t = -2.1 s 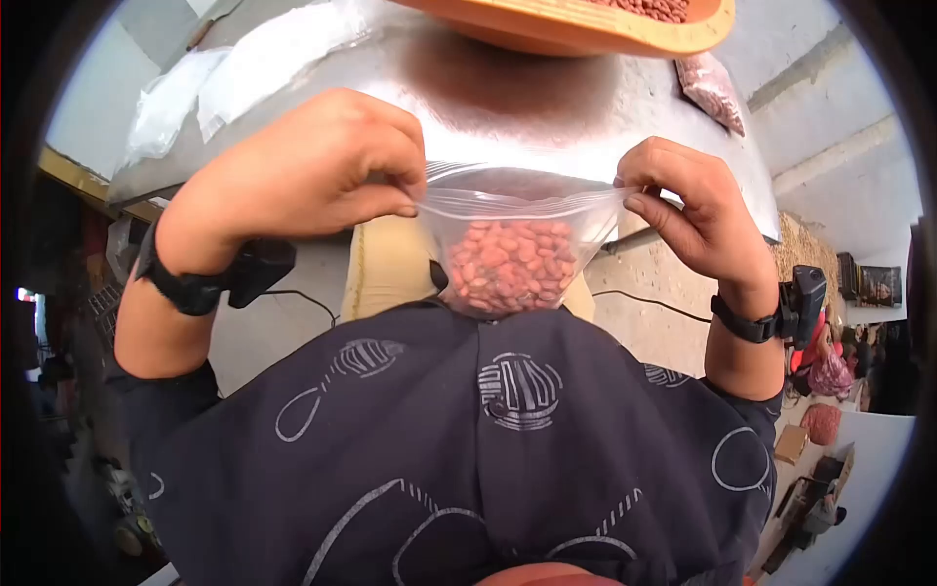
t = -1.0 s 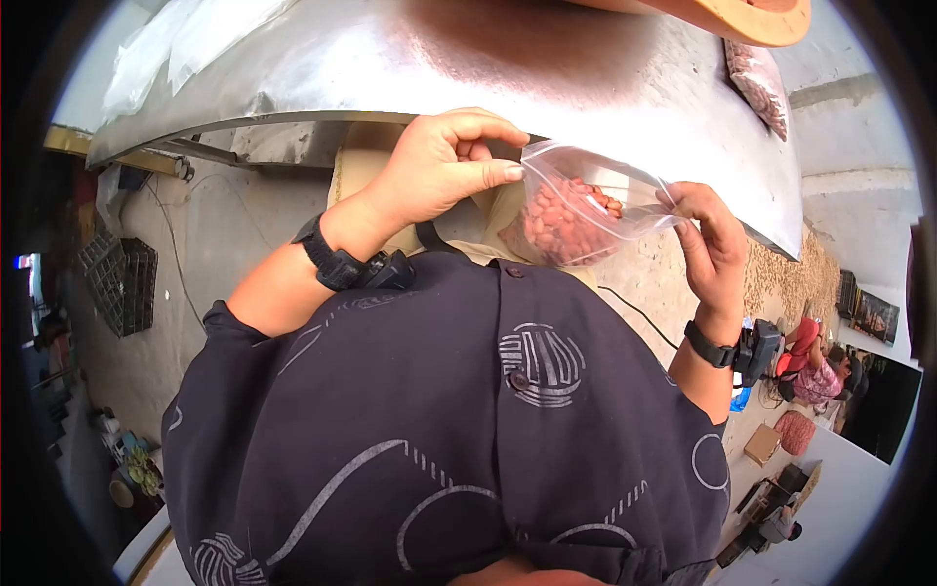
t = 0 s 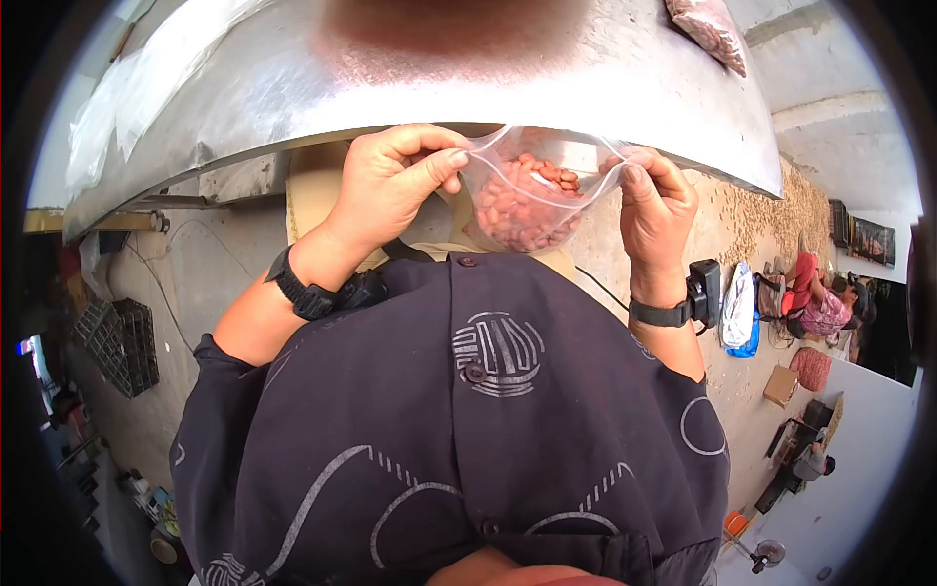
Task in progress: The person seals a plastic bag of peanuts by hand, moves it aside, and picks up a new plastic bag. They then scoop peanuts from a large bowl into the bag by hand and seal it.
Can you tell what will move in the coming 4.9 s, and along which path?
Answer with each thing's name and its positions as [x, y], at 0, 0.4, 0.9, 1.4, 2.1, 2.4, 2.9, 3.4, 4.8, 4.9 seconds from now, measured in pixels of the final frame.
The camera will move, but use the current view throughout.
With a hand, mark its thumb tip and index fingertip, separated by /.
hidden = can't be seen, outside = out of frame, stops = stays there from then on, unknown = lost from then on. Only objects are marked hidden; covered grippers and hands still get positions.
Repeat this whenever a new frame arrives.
clear zip bag filled with peanuts: [533, 188] [542, 186] [551, 230] [560, 222] [552, 215] [549, 214] [556, 214] [576, 201] [573, 191] [573, 194]
left hand: [461, 156]/[470, 148] [447, 147]/[456, 143] [609, 169]/[622, 141] [625, 163]/[620, 149] [614, 165]/[607, 150] [610, 164]/[608, 151] [609, 153]/[603, 140] [590, 154]/[580, 141] [471, 144]/[464, 128] [480, 143]/[475, 113]
right hand: [628, 171]/[623, 154] [652, 183]/[650, 175] [639, 175]/[640, 167] [641, 172]/[643, 166] [635, 168]/[636, 162] [633, 171]/[633, 161] [638, 166]/[637, 154] [645, 168]/[645, 163] [688, 190]/[685, 179] [687, 189]/[683, 176]

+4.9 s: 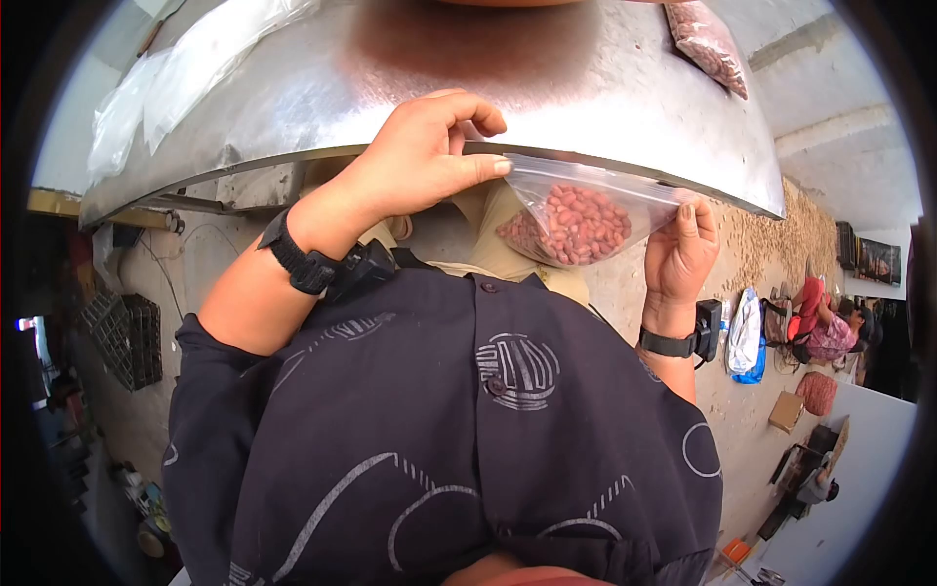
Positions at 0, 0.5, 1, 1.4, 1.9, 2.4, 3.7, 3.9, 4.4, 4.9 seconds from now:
clear zip bag filled with peanuts: [580, 214] [586, 222] [568, 224] [598, 233] [628, 234] [595, 237] [709, 18] [715, 12] [734, 15] [740, 5]
left hand: [495, 163]/[491, 135] [533, 178]/[533, 175] [538, 195]/[539, 193] [529, 194]/[529, 191] [534, 188]/[531, 186] [544, 214]/[551, 182] [380, 214]/[386, 205] [375, 214]/[381, 203] [375, 207]/[383, 199] [375, 202]/[380, 199]
right hand: [687, 209]/[684, 197] [661, 193]/[675, 154] [572, 205]/[581, 202] [640, 217]/[642, 211] [693, 228]/[696, 220] [573, 274]/[589, 197] outside/[716, 8] [682, 18]/outside [670, 41]/outside [666, 10]/[664, 1]

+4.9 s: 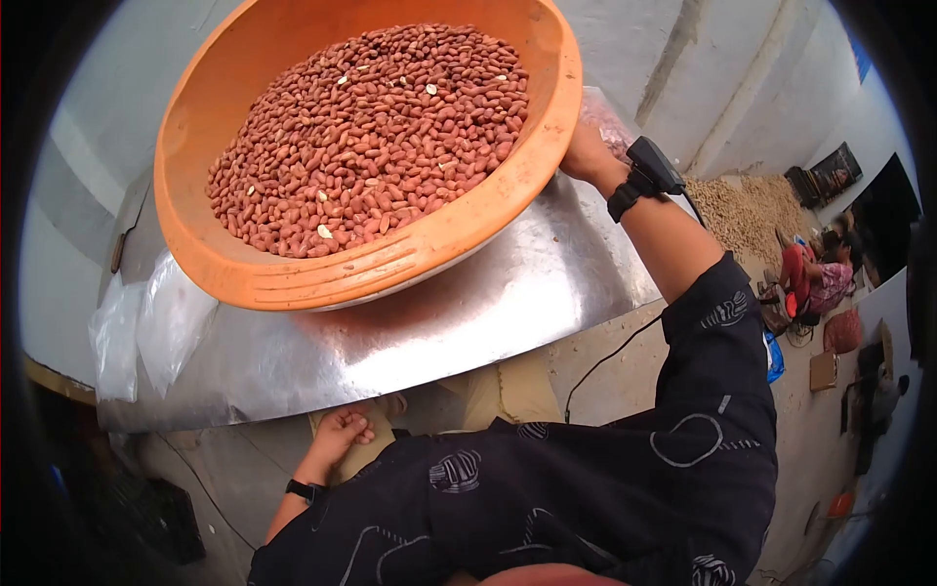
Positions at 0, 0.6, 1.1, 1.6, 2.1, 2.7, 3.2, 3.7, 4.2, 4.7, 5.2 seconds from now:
clear zip bag, empty or with few peanuts: hidden hidden hidden hidden [150, 330] [150, 330] [185, 282] [161, 297] [102, 419] outside [330, 561]
left hand: [363, 419]/[366, 412] [365, 417]/[369, 417] [365, 415]/[369, 417] [365, 417]/[369, 417] [243, 465]/[247, 443] [186, 277]/[204, 247] [210, 255]/[207, 260] [177, 259]/[178, 260] [112, 354]/[111, 365] [242, 494]/[250, 504] [327, 407]/[350, 416]
right hand: [541, 143]/[538, 131] [565, 126]/[569, 122] [526, 139]/[509, 116] [532, 122]/[528, 99] [573, 228]/[558, 217] [543, 341]/[527, 330] [539, 338]/[522, 330] [543, 345]/[528, 337] [520, 378]/[502, 373] [307, 513]/[277, 478] [359, 449]/[347, 407]

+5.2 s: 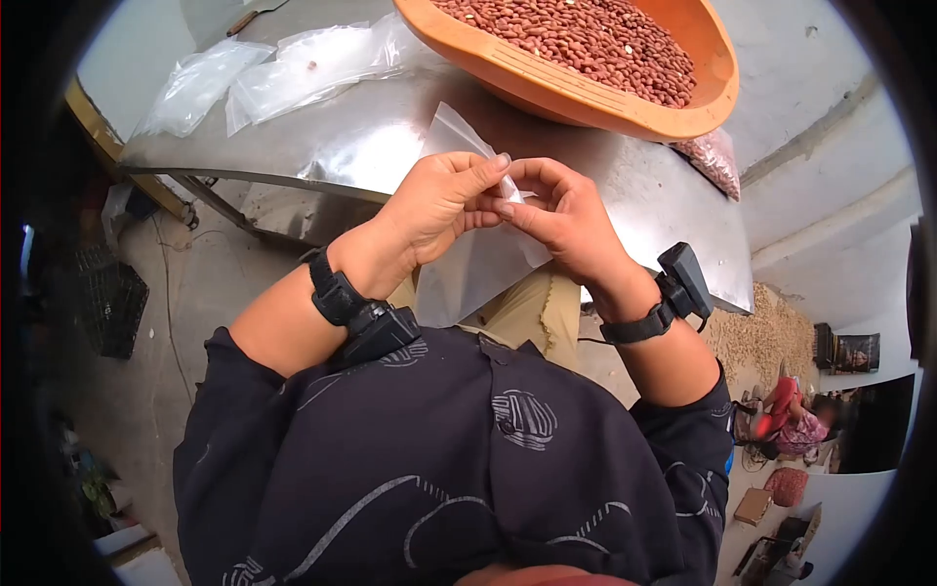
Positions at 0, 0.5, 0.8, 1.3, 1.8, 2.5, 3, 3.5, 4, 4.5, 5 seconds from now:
clear zip bag, empty or with few peanuts: [476, 242] [479, 247] [484, 238] [411, 170] hidden outside [427, 85] [417, 88] [320, 29] outside outside
left hand: [499, 157]/[504, 181] [521, 184]/[526, 198] [516, 182]/[521, 191] [482, 181]/[464, 163] [294, 34]/[290, 13] [367, 76]/[388, 75] [432, 113]/[463, 116] [454, 94]/[449, 84] [321, 34]/[324, 43] outside outside
right hand: [502, 206]/[500, 177] [534, 198]/[527, 196] [540, 193]/[537, 198] [471, 177]/[479, 167] [425, 51]/[421, 38] [461, 146]/[464, 142] outside [507, 40]/[494, 7] [542, 41]/[526, 31] [545, 3]/[542, 3] outside

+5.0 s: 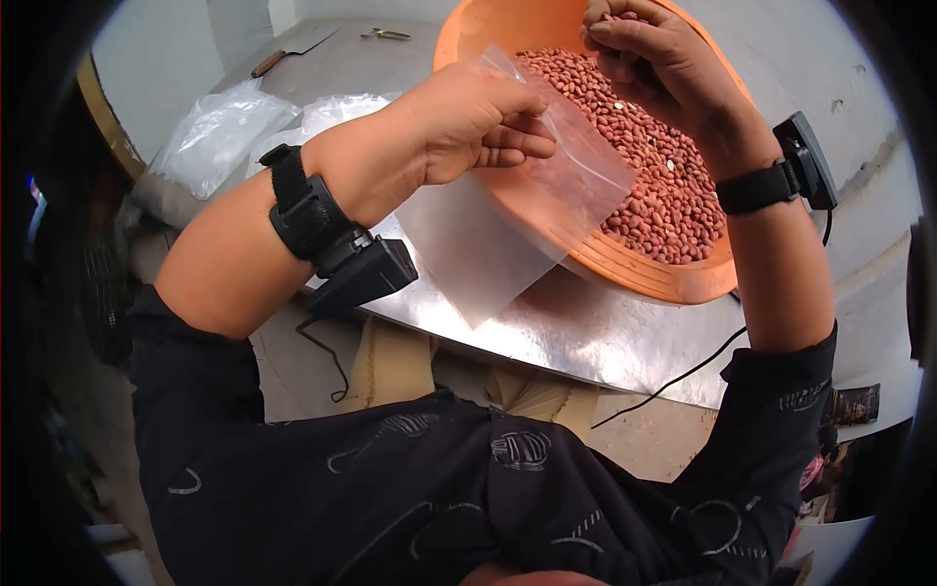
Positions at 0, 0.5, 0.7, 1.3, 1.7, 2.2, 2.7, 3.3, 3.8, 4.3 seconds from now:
clear zip bag, empty or with few peanuts: [515, 205] [530, 193] [529, 195] [502, 183] [488, 172] [417, 134] [450, 189] [466, 169] [497, 195] [505, 212]
left hand: [549, 99]/[543, 110] [541, 85]/[540, 98] [547, 82]/[546, 99] [514, 54]/[517, 80] [474, 48]/[471, 65] [350, 19]/[350, 41] [415, 100]/[414, 120] [426, 105]/[425, 125] [454, 106]/[466, 124] [477, 111]/[487, 131]
right hand: [593, 25]/[591, 25] [547, 111]/[535, 111] [531, 128]/[514, 124] [548, 114]/[520, 99] [603, 137]/[561, 116] [522, 90]/[510, 79] [594, 103]/[589, 81] [547, 111]/[555, 80] [591, 128]/[588, 121] [603, 147]/[600, 144]

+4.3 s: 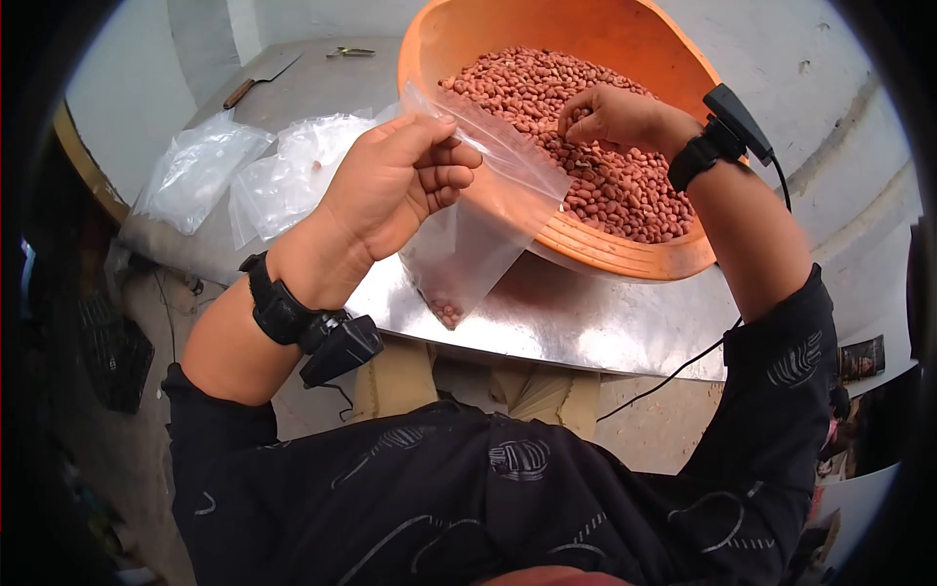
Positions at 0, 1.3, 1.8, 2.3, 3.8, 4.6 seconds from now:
clear zip bag, empty or with few peanuts: [480, 212] [448, 228] [422, 206] [397, 209] [415, 194] [440, 220]
left hand: [442, 119]/[453, 137] [404, 119]/[420, 131] [351, 106]/[360, 124] [364, 127]/[352, 158] [376, 128]/[383, 152] [401, 129]/[411, 147]
right hand: [571, 138]/[568, 135] [433, 162]/[414, 150] [433, 121]/[422, 128] [434, 174]/[441, 162] [519, 109]/[513, 98] [387, 115]/[390, 123]

